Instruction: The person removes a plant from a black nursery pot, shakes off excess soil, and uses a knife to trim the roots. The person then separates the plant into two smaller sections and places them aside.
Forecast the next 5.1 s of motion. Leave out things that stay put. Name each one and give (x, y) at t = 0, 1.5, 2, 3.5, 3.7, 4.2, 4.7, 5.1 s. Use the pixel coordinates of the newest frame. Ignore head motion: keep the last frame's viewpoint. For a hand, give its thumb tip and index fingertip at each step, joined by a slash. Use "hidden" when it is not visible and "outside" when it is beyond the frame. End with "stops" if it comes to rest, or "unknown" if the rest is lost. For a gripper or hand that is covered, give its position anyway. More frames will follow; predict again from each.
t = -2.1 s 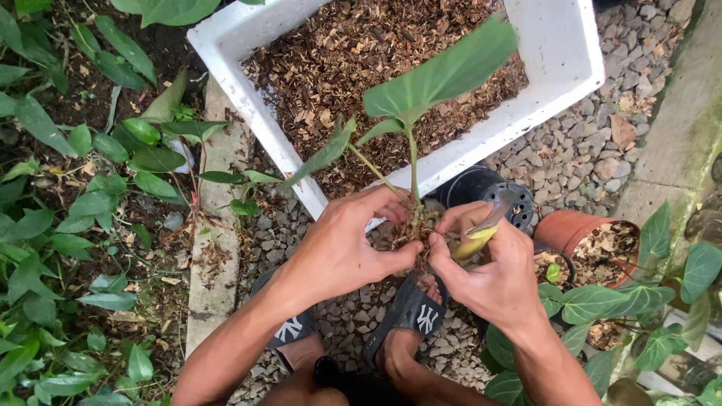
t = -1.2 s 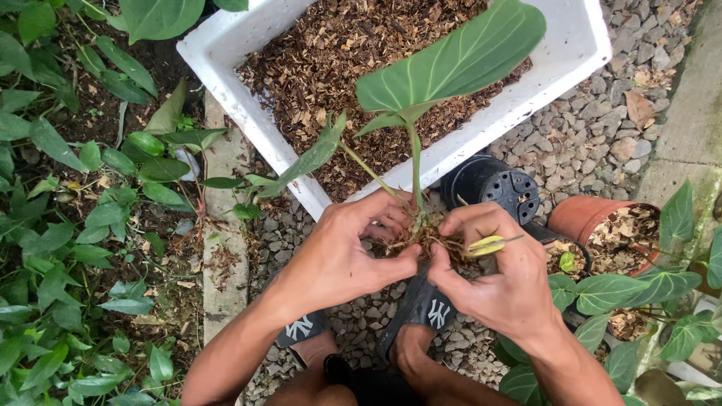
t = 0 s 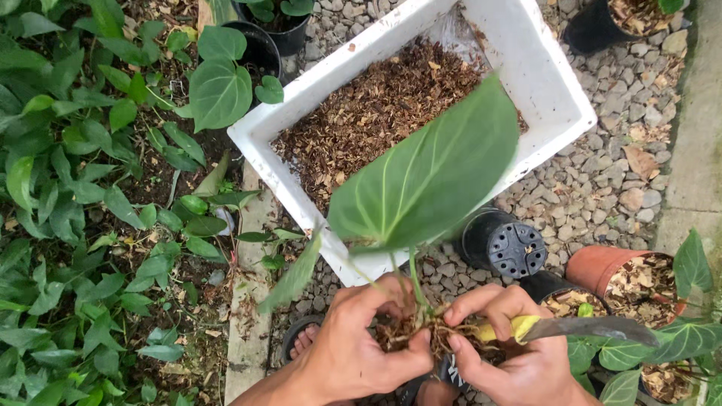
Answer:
leafy plant with heart-shaped leaves: (412, 237) (363, 241) (363, 251) (398, 256) (407, 272) (422, 274) (429, 287) (435, 295)
yellow-handled knife: (541, 328) (530, 326) (535, 330) (497, 359) (471, 389) (459, 389) outside outside
left hand: (425, 337)/(406, 312) (417, 330)/(413, 302) (418, 339)/(428, 297) (407, 360)/(433, 338) (408, 375)/(435, 350) (405, 380)/(443, 347) (404, 388)/(454, 353) (407, 385)/(437, 361)
right hand: (456, 344)/(499, 337) (441, 339)/(482, 329) (450, 337)/(493, 331) (537, 361)/(515, 335) (508, 392)/(477, 362) (490, 393)/(467, 364) outside/(466, 393) outside/(439, 381)

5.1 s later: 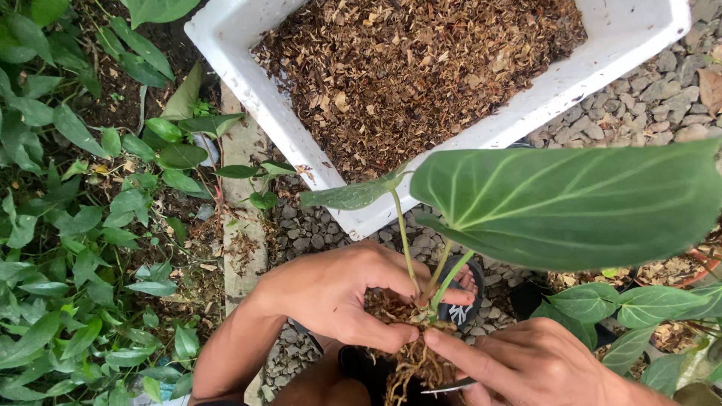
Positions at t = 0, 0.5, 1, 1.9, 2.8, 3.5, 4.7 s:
leafy plant with heart-shaped leaves: (443, 248) (445, 250) (451, 248) (467, 243) stops
yellow-handled knife: (457, 387) (460, 394) (468, 361) (476, 342) (482, 342) (483, 342) (484, 335)
left hand: (404, 341)/(439, 319) (405, 342)/(452, 312) (406, 344)/(440, 319) (420, 342)/(426, 325) (416, 351)/(441, 324) (416, 351)/(447, 324) (415, 342)/(437, 319)
right hand: (471, 378)/(438, 329) (476, 378)/(445, 332) (496, 359)/(477, 331) (518, 357)/(487, 317) (539, 376)/(493, 318) (540, 377)/(495, 320) (547, 373)/(505, 318)

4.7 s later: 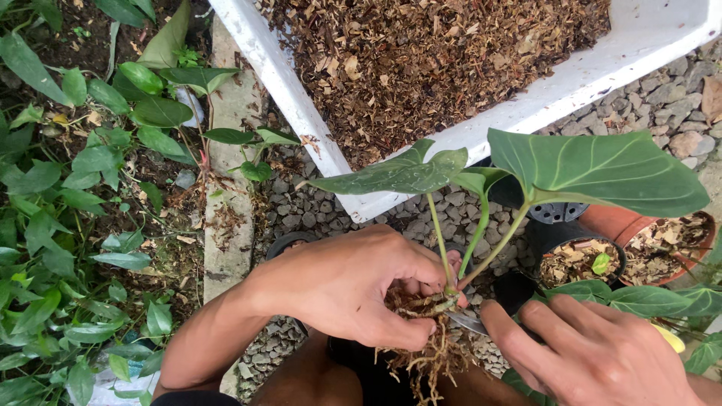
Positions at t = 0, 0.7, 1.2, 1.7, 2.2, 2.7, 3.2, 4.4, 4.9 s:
leafy plant with heart-shaped leaves: (476, 237) (472, 228) (460, 213) (457, 213) (453, 206) (459, 204) (418, 173) (446, 197) (441, 198)
yellow-handled knife: (474, 324) (469, 314) (463, 297) (461, 299) (456, 293) (466, 298) (487, 276) (443, 302) (445, 306)
left hand: (418, 333)/(440, 309) (415, 326)/(410, 311) (423, 307)/(439, 280) (431, 310)/(426, 288) (419, 308)/(434, 285) (437, 321)/(460, 275) (408, 281)/(379, 232) (418, 318)/(452, 278) (416, 322)/(449, 279)
right hand: (532, 362)/(497, 308) (519, 335)/(489, 293) (533, 329)/(490, 278) (534, 339)/(491, 284) (507, 325)/(481, 278) (501, 310)/(488, 281) (504, 293)/(495, 266) (493, 333)/(466, 283) (498, 352)/(473, 282)

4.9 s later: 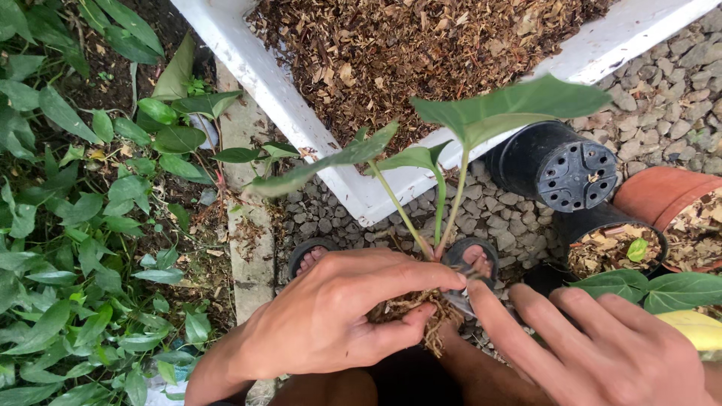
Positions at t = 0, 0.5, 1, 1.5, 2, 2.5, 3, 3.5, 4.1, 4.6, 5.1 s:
leafy plant with heart-shaped leaves: (441, 197) (444, 197) (448, 199) (449, 199) (452, 199) (454, 201) (453, 201) (457, 203) (459, 204) (455, 200) (446, 193)
yellow-handled knife: (463, 304) (462, 302) (460, 305) (460, 306) (460, 307) (459, 308) (462, 309) (458, 311) (460, 312) (458, 303) (508, 294)
left hand: (424, 323)/(454, 278) (423, 331)/(457, 282) (427, 336)/(465, 284) (427, 340)/(464, 283) (426, 338)/(465, 281) (426, 340)/(469, 286) (421, 338)/(462, 286) (426, 339)/(468, 285) (424, 336)/(468, 285) (430, 327)/(466, 275) (434, 309)/(454, 271)
right hand: (522, 350)/(489, 278) (526, 355)/(487, 278) (520, 355)/(486, 287) (522, 347)/(487, 284) (518, 341)/(486, 286) (534, 360)/(489, 291) (528, 357)/(488, 288) (531, 358)/(486, 293) (526, 358)/(486, 291) (527, 354)/(488, 286) (464, 298)/(464, 266)

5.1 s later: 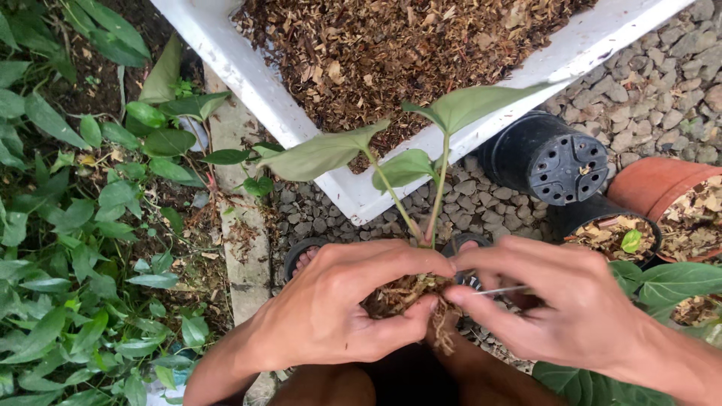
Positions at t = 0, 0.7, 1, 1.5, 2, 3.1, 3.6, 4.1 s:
leafy plant with heart-shaped leaves: (438, 189) (448, 190) (441, 185) (447, 197) (441, 198) (451, 198) stops
yellow-handled knife: (502, 290) (490, 280) (474, 307) (456, 293) (449, 304) (456, 301) stops
left hand: (427, 307)/(447, 269) (426, 302)/(447, 268) (423, 293)/(449, 252) (425, 300)/(450, 260) (418, 313)/(443, 274) (423, 315)/(458, 274) stops
right hand: (459, 295)/(458, 262) (450, 289)/(453, 271) (488, 310)/(476, 272) (499, 312)/(479, 263) (511, 335)/(478, 275) (530, 340)/(486, 280) stops

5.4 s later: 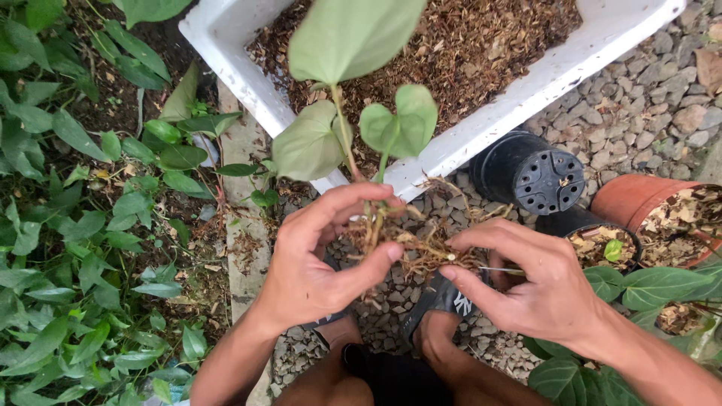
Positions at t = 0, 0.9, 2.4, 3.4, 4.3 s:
leafy plant with heart-shaped leaves: (350, 147) (323, 108) (209, 168) (371, 164) (253, 190)
yellow-handled knife: (508, 271) (562, 214) (521, 215) (489, 247) (528, 213)
brown root section: (431, 253) (498, 172) (446, 213) (423, 248) (459, 217)
left hand: (395, 254)/(385, 190) (353, 210)/(319, 181) (289, 239)/(260, 232) (390, 242)/(354, 222) (270, 209)/(254, 188)
right hand: (450, 275)/(457, 243) (522, 194)/(529, 173) (472, 226)/(473, 204) (439, 252)/(440, 231) (476, 215)/(481, 201)

